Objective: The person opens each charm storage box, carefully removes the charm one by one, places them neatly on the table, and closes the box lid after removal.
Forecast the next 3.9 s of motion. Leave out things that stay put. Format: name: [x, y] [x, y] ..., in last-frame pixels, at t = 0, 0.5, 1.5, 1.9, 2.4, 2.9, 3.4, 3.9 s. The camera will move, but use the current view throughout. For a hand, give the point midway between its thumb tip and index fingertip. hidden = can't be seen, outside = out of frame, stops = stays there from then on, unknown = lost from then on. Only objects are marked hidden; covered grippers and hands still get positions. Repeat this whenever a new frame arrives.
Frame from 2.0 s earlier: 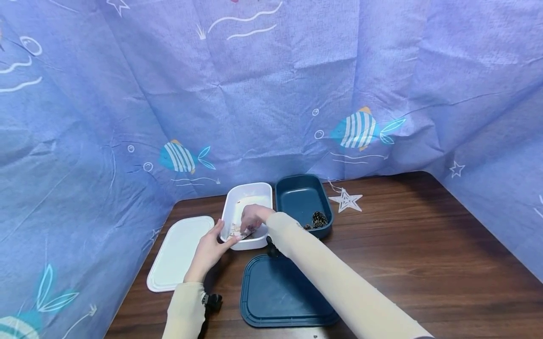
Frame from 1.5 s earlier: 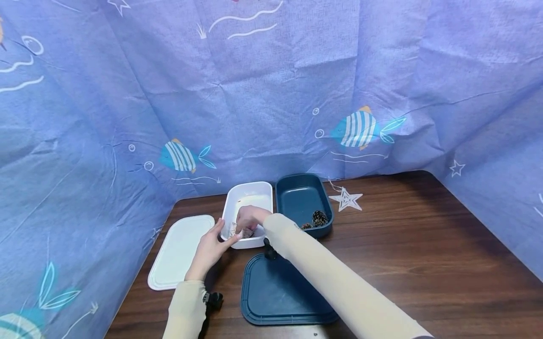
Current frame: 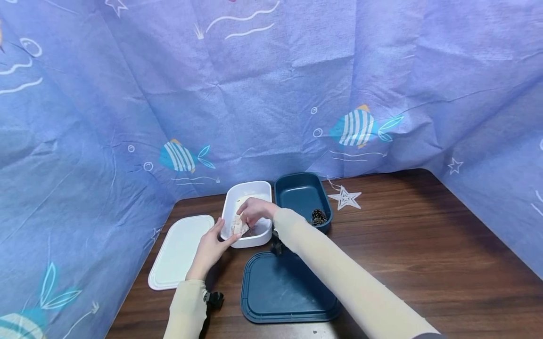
cream heart-shaped charm: [240, 225] [252, 192] [349, 159] [370, 169] [378, 187] [378, 194] stops
right hand: [239, 220] [257, 184] [359, 154] [383, 166] [390, 184] [390, 192] stops

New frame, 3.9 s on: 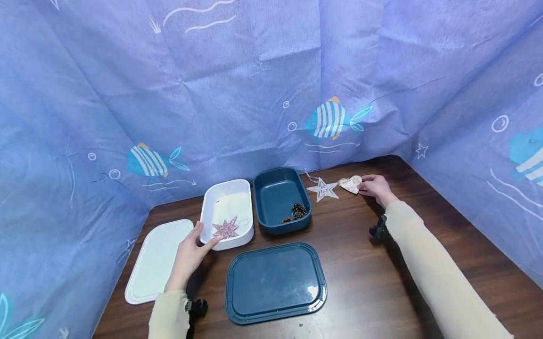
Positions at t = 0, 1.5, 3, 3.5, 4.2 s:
right hand: [363, 183] [361, 179] [235, 183] [224, 208] [227, 223]

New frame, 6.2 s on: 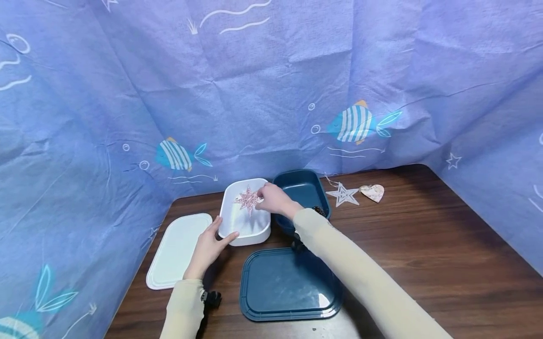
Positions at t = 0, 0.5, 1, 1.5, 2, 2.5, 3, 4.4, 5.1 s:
pink glitter star charm: [248, 200] [277, 182] [318, 177] [365, 180] [401, 183] [409, 190] [409, 187] hidden [408, 186]
right hand: [257, 203] [284, 185] [325, 182] [375, 185] [412, 188] [420, 192] [419, 190] unknown

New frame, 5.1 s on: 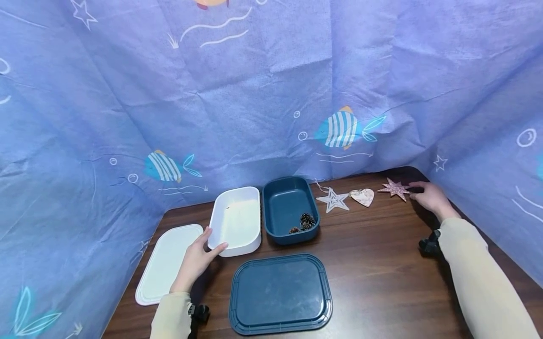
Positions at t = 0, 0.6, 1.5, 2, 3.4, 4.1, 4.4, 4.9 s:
golden-brown pine cone charm: [294, 230] [294, 230] [294, 230] [294, 230] [294, 230] [285, 230] stops
right hand: [415, 190] [419, 185] [371, 169] [332, 170] [288, 224] [286, 231] [284, 232] [282, 230]

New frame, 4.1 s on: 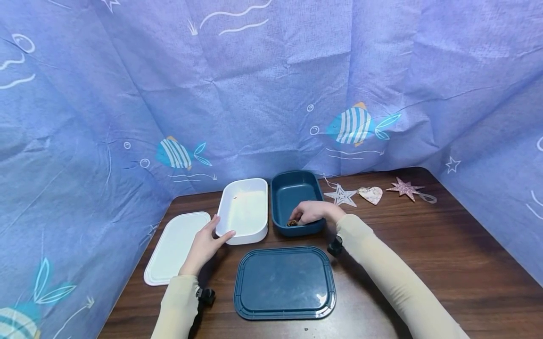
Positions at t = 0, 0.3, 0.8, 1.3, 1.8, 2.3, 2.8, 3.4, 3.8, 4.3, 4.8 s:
golden-brown pine cone charm: [293, 223] [290, 223] [289, 221] [290, 208] [295, 195] [306, 183] [325, 179] [344, 183] [350, 196] [350, 206] [349, 217]
right hand: [294, 225] [291, 225] [290, 223] [289, 210] [295, 195] [307, 184] [326, 179] [347, 182] [353, 194] [353, 206] [349, 213]

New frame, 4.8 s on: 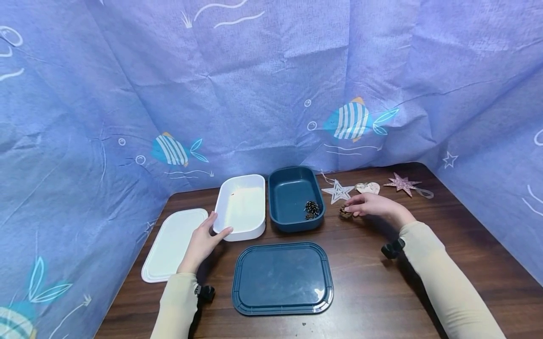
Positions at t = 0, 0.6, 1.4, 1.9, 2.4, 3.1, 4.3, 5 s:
right hand: [347, 209] [346, 214] [347, 210] [347, 208] [347, 208] [343, 189] [302, 204] [305, 217]

